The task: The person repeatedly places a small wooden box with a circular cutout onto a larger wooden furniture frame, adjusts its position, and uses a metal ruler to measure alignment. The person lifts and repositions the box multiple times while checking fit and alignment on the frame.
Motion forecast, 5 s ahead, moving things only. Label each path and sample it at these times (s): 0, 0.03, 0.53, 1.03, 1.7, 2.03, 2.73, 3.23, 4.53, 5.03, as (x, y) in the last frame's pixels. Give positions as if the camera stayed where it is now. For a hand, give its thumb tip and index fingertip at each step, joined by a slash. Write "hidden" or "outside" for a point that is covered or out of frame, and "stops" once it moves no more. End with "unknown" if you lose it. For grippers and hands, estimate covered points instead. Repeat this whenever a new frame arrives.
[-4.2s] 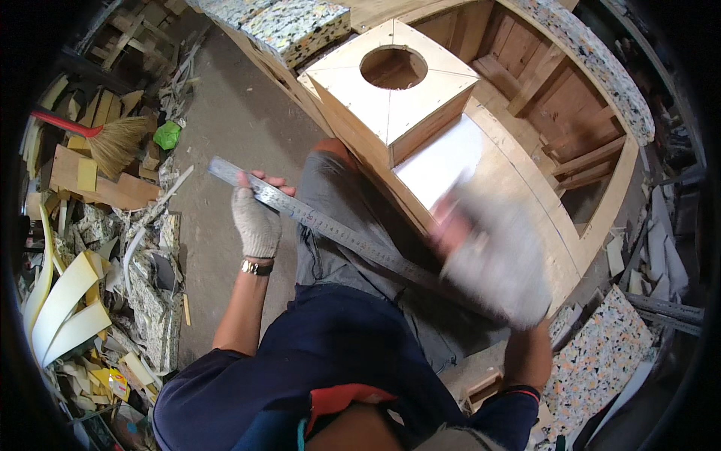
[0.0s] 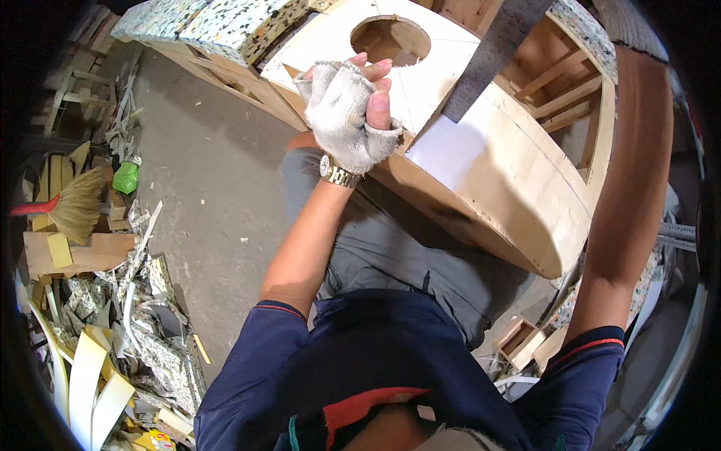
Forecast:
long metal ruler: hidden hidden (511, 24) (622, 190) hidden hidden hidden hidden hidden hidden
plywood box with circular cutout: (422, 118) (420, 117) (420, 110) (423, 114) (417, 111) (414, 112) (424, 115) (413, 111) stops
left hand: (377, 86)/(380, 80) (378, 85)/(381, 79) (382, 87)/(382, 82) (380, 88)/(383, 87) (375, 89)/(376, 90) (373, 89)/(376, 89) (372, 86)/(373, 82) (355, 91)/(355, 79) (344, 98)/(355, 77) (347, 98)/(356, 79)

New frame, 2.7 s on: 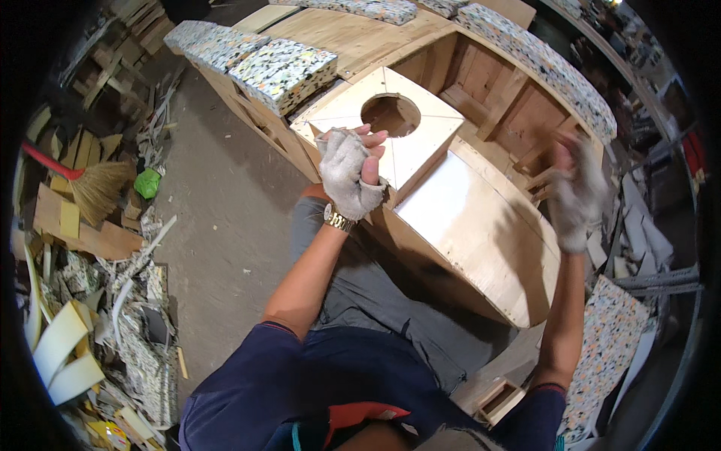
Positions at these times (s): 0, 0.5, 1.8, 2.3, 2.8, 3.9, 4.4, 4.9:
left hand: (376, 154)/(380, 151) (363, 156)/(367, 147) stops
right hand: (556, 157)/(560, 138) (463, 141)/(475, 155) (463, 141)/(473, 155) stops

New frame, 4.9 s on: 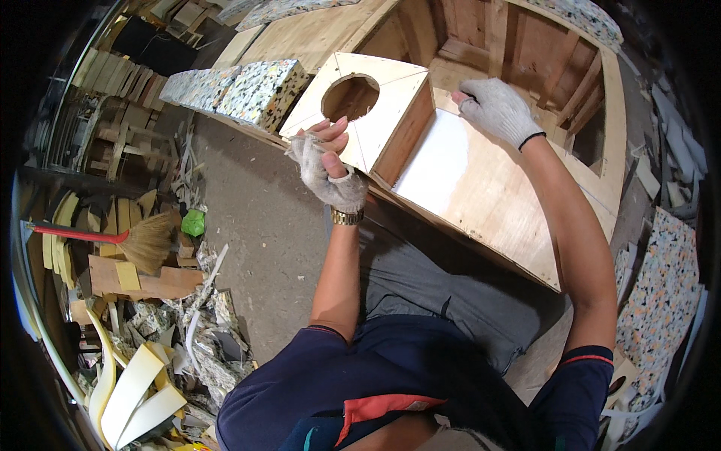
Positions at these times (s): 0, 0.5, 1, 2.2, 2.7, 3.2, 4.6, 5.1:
plywood box with circular cutout: (403, 150) (400, 154) (412, 152) (454, 143) (453, 142) (451, 144) (445, 150) (471, 154)
left hand: (329, 154)/(348, 135) (340, 149)/(353, 138) (354, 176)/(330, 172) (410, 196)/(427, 188) (410, 210)/(410, 187) (414, 211)/(413, 188) (413, 211)/(408, 193) (443, 210)/(440, 190)
right hand: (455, 95)/(471, 104) (460, 95)/(476, 102) (461, 94)/(477, 101) (473, 93)/(487, 97) (473, 91)/(485, 88) (471, 92)/(488, 98) (468, 94)/(486, 101) (500, 103)/(517, 114)

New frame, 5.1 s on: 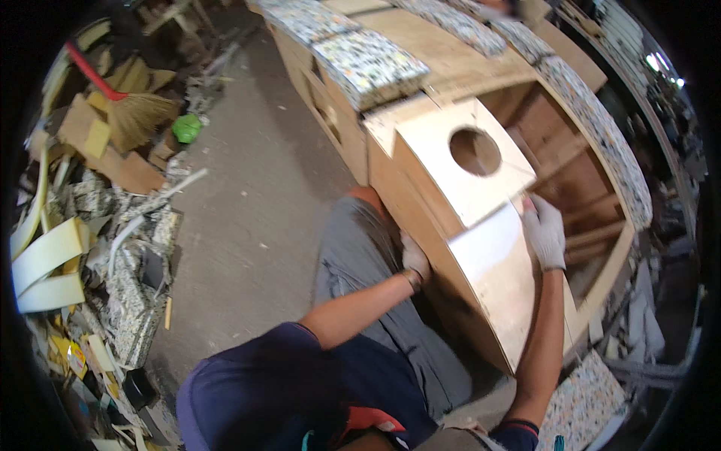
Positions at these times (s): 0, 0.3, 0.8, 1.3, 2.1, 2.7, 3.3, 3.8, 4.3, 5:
plywood box with circular cutout: (464, 218) (435, 198) (427, 202) (413, 196) (426, 209) (428, 203) (432, 203) (430, 202) (429, 202) (441, 201)
left hand: (404, 248)/(410, 229) (365, 236)/(370, 213) (376, 219)/(390, 213) (365, 215)/(382, 207) (380, 228)/(390, 216) (374, 218)/(395, 211) (373, 219)/(390, 211) (371, 219)/(388, 212) (363, 224)/(380, 211) (369, 234)/(379, 217)
right hand: (526, 200)/(532, 213) (505, 179)/(510, 191) (507, 184)/(510, 194) (500, 178)/(505, 186) (513, 196)/(515, 198) (513, 186)/(514, 188) stops

